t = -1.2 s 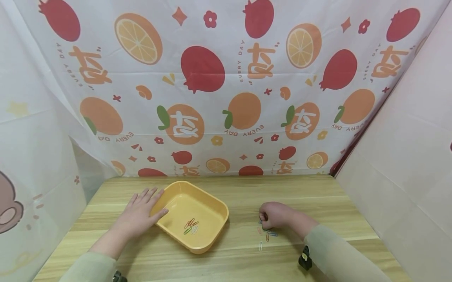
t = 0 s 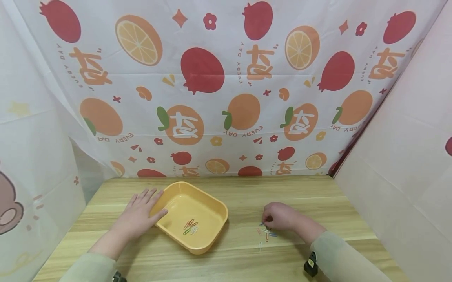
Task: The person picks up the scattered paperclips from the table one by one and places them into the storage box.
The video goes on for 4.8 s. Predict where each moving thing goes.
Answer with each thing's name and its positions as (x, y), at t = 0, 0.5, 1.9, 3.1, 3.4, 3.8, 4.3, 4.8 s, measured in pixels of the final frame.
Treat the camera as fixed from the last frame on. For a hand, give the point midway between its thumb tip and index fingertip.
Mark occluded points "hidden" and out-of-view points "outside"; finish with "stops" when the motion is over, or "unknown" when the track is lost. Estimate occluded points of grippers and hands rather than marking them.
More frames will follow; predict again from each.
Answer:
blue paperclip: (262, 224) (262, 224) (244, 202) (196, 208) (193, 216) (194, 219) stops
right hand: (253, 225) (252, 225) (234, 204) (185, 209) (182, 216) (184, 220) (186, 219) (186, 216)

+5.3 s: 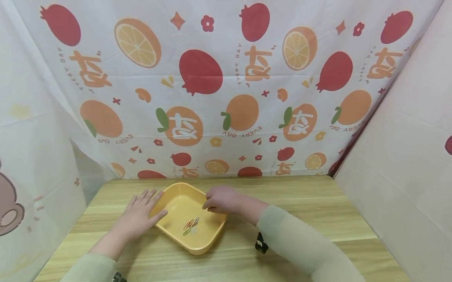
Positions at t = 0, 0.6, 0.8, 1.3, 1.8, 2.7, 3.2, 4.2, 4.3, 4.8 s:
green paperclip: (268, 227) (268, 227) (268, 227) (268, 227) (268, 227) (268, 226) (267, 225) (262, 217) (261, 216) (258, 214)
right hand: (194, 211) (227, 210) (239, 214) (257, 225) (257, 227) (257, 228) (256, 225) (251, 218) (250, 218) (247, 215)

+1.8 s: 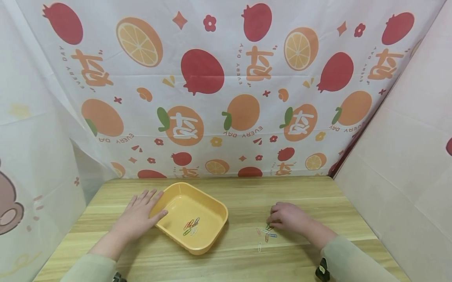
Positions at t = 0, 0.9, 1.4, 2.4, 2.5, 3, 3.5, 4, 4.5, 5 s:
green paperclip: (268, 226) (268, 225) (268, 225) (262, 217) (262, 216) (258, 214) (247, 209) (224, 206) (201, 210) (192, 216)
right hand: (257, 226) (257, 227) (256, 225) (251, 218) (250, 218) (247, 215) (236, 211) (213, 207) (192, 212) (184, 217)

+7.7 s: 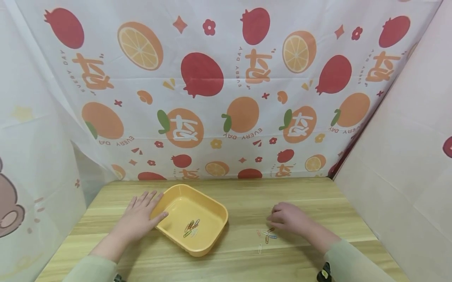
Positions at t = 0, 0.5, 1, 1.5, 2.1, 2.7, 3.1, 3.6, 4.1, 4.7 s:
right hand: (257, 224) (260, 229) (260, 232) (261, 231) (264, 231) (265, 231) (264, 231) (263, 231) (262, 231) (259, 228)

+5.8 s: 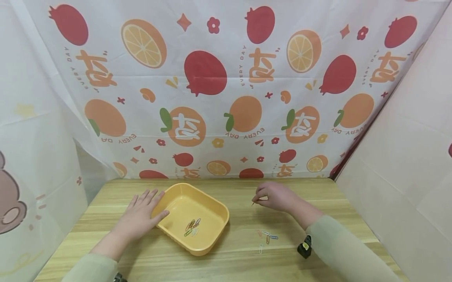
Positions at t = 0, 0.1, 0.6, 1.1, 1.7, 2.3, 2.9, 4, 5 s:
red paperclip: (253, 204) (249, 203) (221, 204) (198, 213) (197, 219) (197, 224) stops
right hand: (243, 204) (239, 203) (210, 205) (187, 214) (186, 224) (186, 226) (186, 225) (209, 211) (256, 229)

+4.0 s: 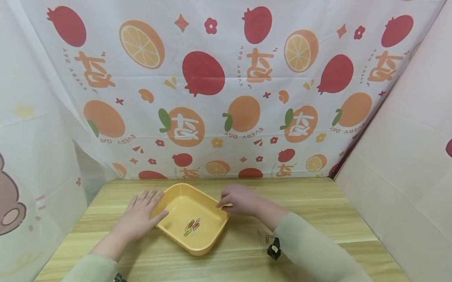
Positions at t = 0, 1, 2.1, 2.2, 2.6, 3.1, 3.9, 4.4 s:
blue paperclip: (272, 236) (272, 236) (271, 235) (271, 235) (272, 235) (273, 236) (273, 237) (272, 226)
right hand: (208, 211) (255, 229) (263, 237) (263, 237) (265, 237) (263, 239) (263, 238) (262, 226)

